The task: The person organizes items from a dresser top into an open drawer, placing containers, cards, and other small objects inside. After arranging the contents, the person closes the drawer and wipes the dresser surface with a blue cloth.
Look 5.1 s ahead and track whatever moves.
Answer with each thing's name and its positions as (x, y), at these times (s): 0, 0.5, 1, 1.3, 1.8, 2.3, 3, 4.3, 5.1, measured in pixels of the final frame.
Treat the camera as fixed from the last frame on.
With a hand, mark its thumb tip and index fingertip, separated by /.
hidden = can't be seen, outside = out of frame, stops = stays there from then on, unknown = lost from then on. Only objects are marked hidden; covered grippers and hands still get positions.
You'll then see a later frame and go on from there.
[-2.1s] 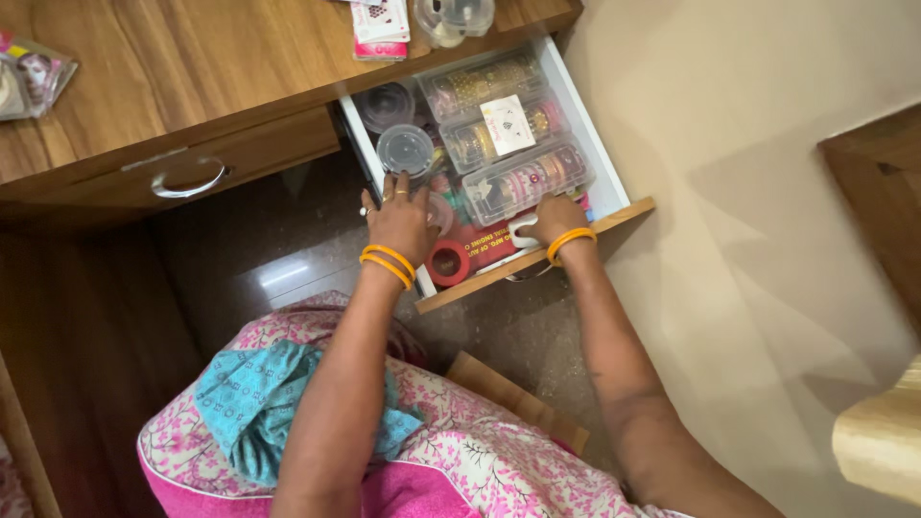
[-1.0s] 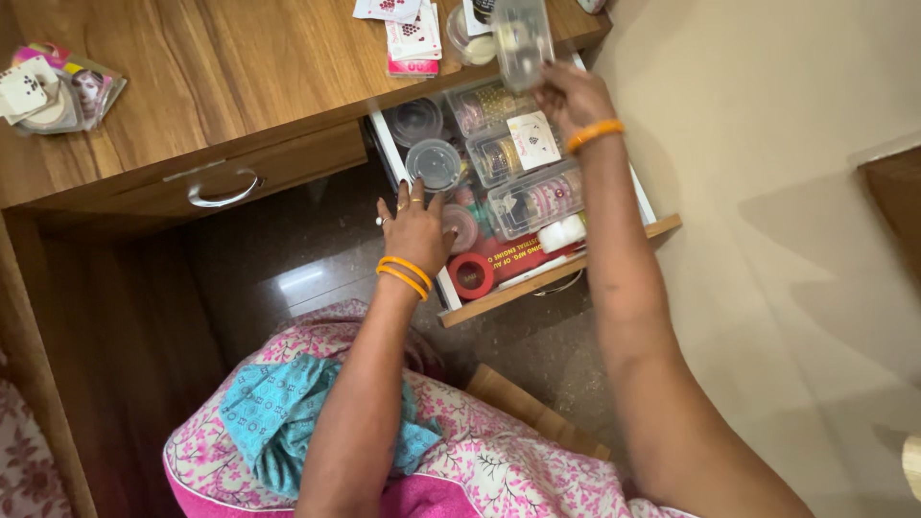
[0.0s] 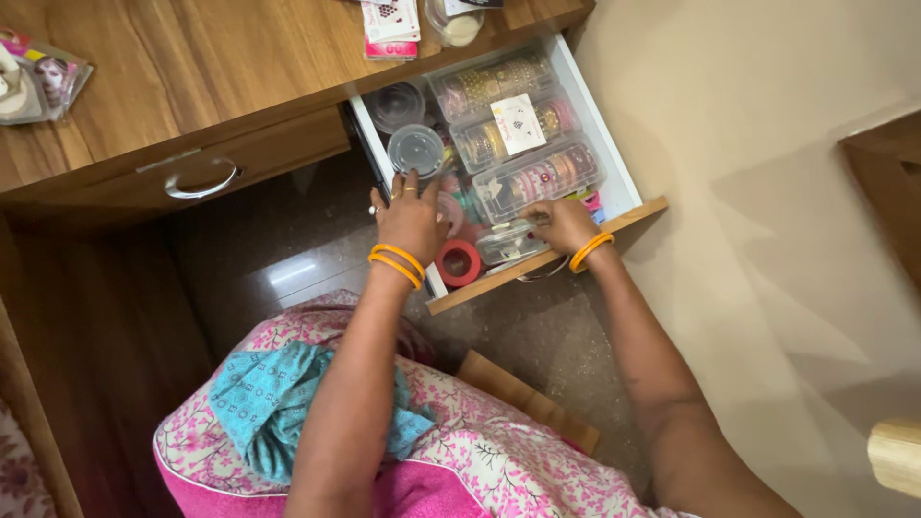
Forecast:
black and white earring cards: (472, 4) (472, 4) (472, 4) outside (530, 143) stops
small clear round tub: hidden hidden hidden hidden outside outside outside (438, 212) (438, 212)
clear round tub with white pads: (456, 22) (456, 22) (456, 22) (456, 22) (456, 22) (456, 22) (456, 22) (456, 22) (491, 206)
left hand: (441, 219)/(434, 177) (446, 226)/(436, 183) (445, 226)/(433, 177) (441, 225)/(429, 180) (446, 229)/(436, 181) (439, 224)/(422, 173) (417, 222)/(397, 172) (426, 259)/(395, 180) (427, 254)/(397, 181)
right hand: (534, 234)/(524, 216) (533, 233)/(529, 225) (501, 6)/(515, 2) outside (566, 147)/(571, 136) outside outside (450, 86)/(476, 26) (486, 232)/(497, 193)

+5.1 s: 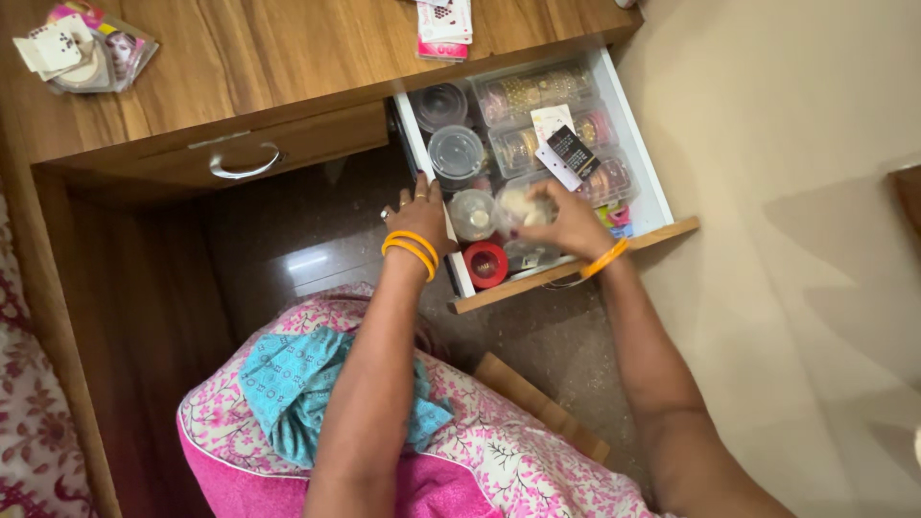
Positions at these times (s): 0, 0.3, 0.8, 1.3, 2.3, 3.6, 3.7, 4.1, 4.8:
clear round tub with white pads: (525, 210) (501, 256) (489, 258) stops
stack of red-dot bindi cards: (445, 24) (445, 24) (445, 24) (445, 24) (436, 11) (466, 163) (472, 164) (482, 170) (527, 171)
left hand: (456, 254)/(432, 179) (458, 253)/(432, 180) (457, 252)/(432, 179) (470, 243)/(434, 169) (459, 229)/(442, 165) (446, 153)/(455, 146) (456, 159)/(459, 150) (468, 168)/(460, 153) (492, 196)/(490, 169)
right hand: (518, 236)/(530, 198) (501, 277)/(512, 246) (504, 261)/(504, 244) (484, 236)/(489, 187) (446, 36)/(445, 0) (490, 180)/(468, 170) (498, 191)/(477, 170) (504, 211)/(541, 152) (564, 189)/(560, 177)

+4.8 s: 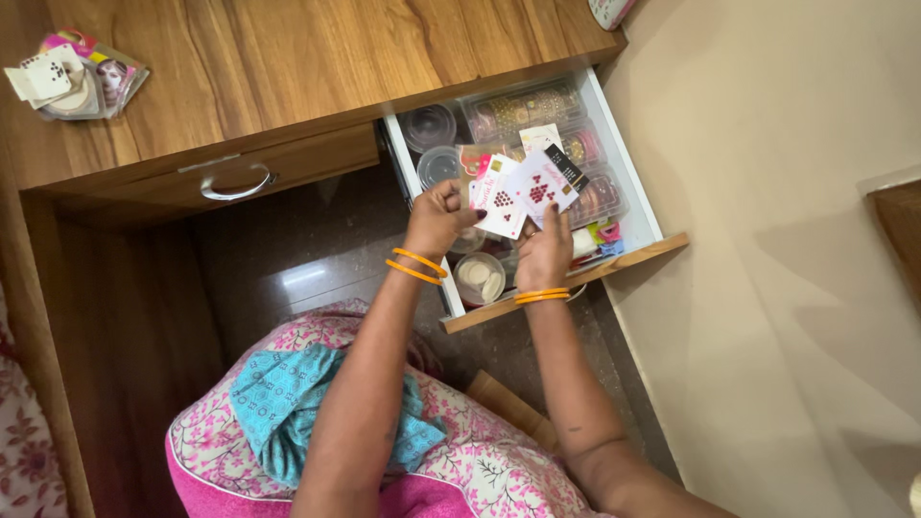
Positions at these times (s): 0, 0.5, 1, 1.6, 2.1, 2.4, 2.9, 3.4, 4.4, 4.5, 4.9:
stack of red-dot bindi cards: (515, 190) (503, 186) (481, 200) (514, 165) (478, 144) (471, 132) (465, 141) hidden hidden hidden hidden
pink and yellow packet: (109, 72) (109, 72) (109, 72) (109, 72) (109, 72) (109, 72) (109, 72) (109, 72) (68, 46) (67, 48) (209, 48)
small cream bindi cards: (43, 78) (43, 78) (43, 78) (43, 78) (43, 78) (43, 78) (43, 78) (43, 78) (52, 92) (62, 88) (213, 76)
left hand: (481, 215)/(480, 188) (476, 207)/(468, 176) (476, 202)/(479, 187) (444, 191)/(423, 178) (466, 244)/(450, 191) (463, 245)/(450, 190) (465, 246)/(451, 189) (425, 214)/(419, 169) (322, 199)/(279, 183) (334, 207)/(299, 188) (352, 209)/(299, 177)
right hand: (553, 208)/(549, 196) (515, 217)/(527, 199) (494, 218)/(487, 211) (523, 180)/(525, 170) (485, 149)/(493, 145) (474, 147)/(483, 140) (474, 157)/(480, 149) (408, 113)/(406, 104) (81, 129)/(35, 72) (93, 119)/(50, 71) (231, 103)/(205, 58)

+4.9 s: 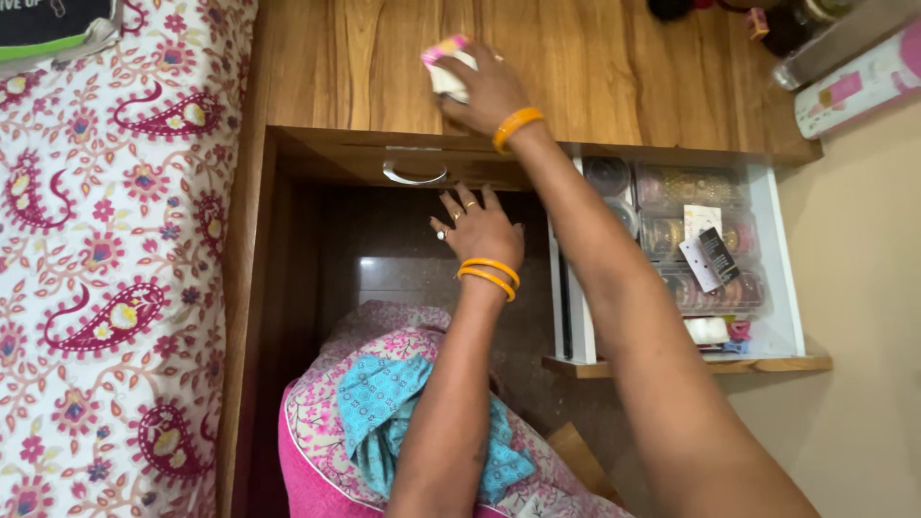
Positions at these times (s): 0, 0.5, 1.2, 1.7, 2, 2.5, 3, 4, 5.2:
pink and yellow packet: (446, 52) (579, 84) (591, 118) (642, 172) (664, 214) (632, 236) (632, 238) (617, 223) (621, 220)
black round compact: hidden hidden (606, 151) (644, 230) (668, 251) (636, 271) (632, 269) (617, 254) (624, 254)
beige round compact: hidden hidden hidden hidden (688, 277) (663, 292) (656, 292) (654, 264) (713, 231)
small cream bindi cards: (449, 78) (582, 109) (618, 139) (655, 214) (677, 264) (673, 278) (668, 279) (730, 210) (684, 232)
left hand: (520, 228)/(481, 185) (581, 223)/(549, 183) (564, 161)/(572, 156) (628, 190)/(637, 183) (644, 227)/(654, 221) (627, 252)/(630, 247) (648, 275)/(630, 248) (632, 263)/(611, 233) (633, 254)/(611, 232)
right hand: (444, 103)/(439, 60) (567, 159)/(574, 93) (612, 172)/(605, 123) (644, 249)/(669, 188) (656, 291)/(706, 235) (669, 280)/(676, 259) (668, 278)/(678, 265) (712, 214)/(711, 201) (719, 248)/(726, 236)

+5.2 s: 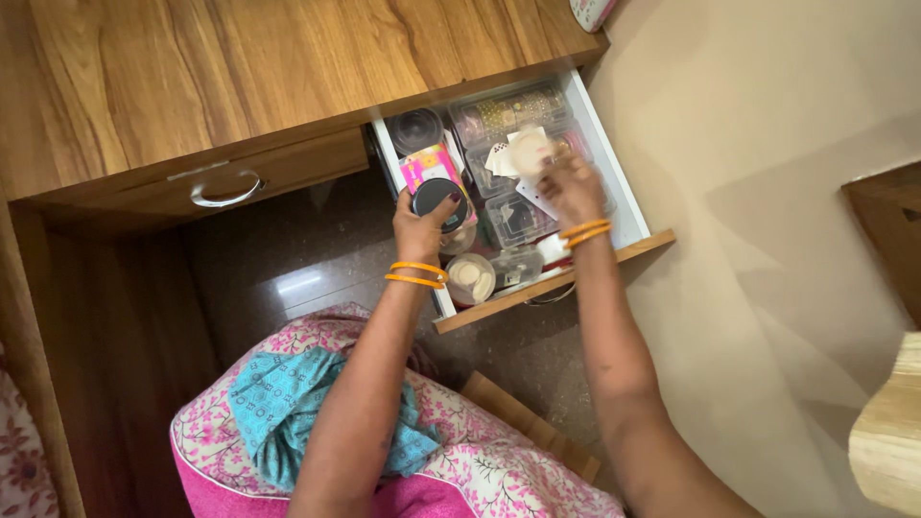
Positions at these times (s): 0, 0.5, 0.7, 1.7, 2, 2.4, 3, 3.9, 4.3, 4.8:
pink and yellow packet: (430, 173) (441, 172) (452, 173) (484, 198) (448, 193) (460, 198) (496, 191) (464, 205) (586, 170) (580, 175)
black round compact: (439, 204) (447, 206) (454, 209) (487, 239) (493, 244) (603, 164) (592, 172) (597, 178) stops
beige round compact: (531, 151) (575, 142) (566, 137) (573, 138) stops
left hand: (454, 200)/(433, 185) (460, 200)/(450, 183) (466, 207)/(460, 183) (455, 198)/(460, 204) (424, 191)/(431, 193) (433, 190)/(439, 184) (452, 193)/(464, 180) (449, 201)/(444, 201) (454, 205)/(447, 194) (466, 210)/(456, 196)
right hand: (546, 165)/(551, 150) (589, 150)/(599, 133) (577, 149)/(584, 136) (454, 258)/(482, 212) (480, 240)/(491, 233) (596, 173)/(615, 169) (579, 180)/(592, 170) (464, 234)/(465, 210) (578, 189)/(598, 178) (571, 195)/(586, 187)

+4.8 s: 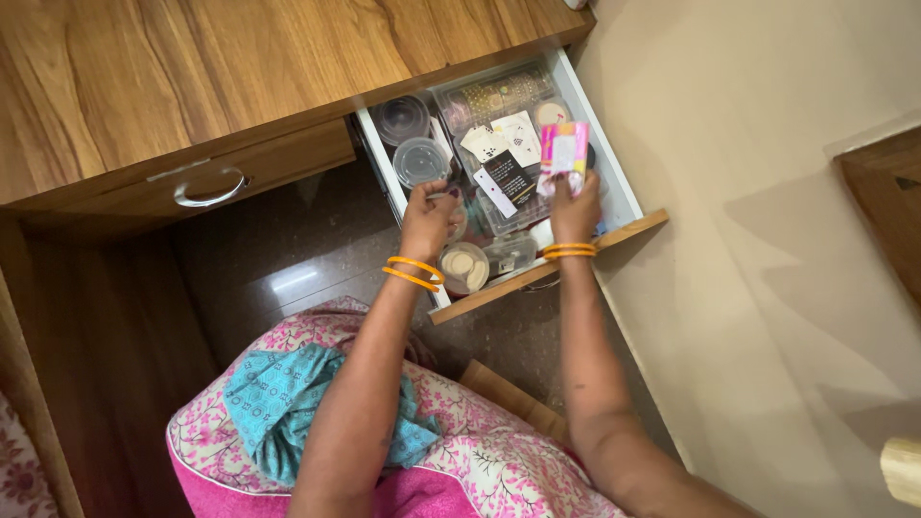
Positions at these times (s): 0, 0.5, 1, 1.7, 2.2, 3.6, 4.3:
blue patterned cloth: (289, 409) (289, 409) (289, 409) (289, 409) (289, 409) (369, 396) (460, 238)
pink and yellow packet: (563, 155) (513, 137) (503, 136) (524, 155) stops
left hand: (454, 197)/(444, 184) (448, 197)/(441, 185) (447, 199)/(438, 187) (490, 276)/(473, 214) (483, 288)/(482, 213) (367, 417)/(340, 422) (433, 269)/(421, 227)
right hand: (561, 177)/(576, 169) (542, 151)/(568, 129) (509, 160)/(538, 125) (505, 213)/(509, 195) (523, 242)/(521, 228) (430, 367)/(413, 309) (474, 266)/(449, 230)

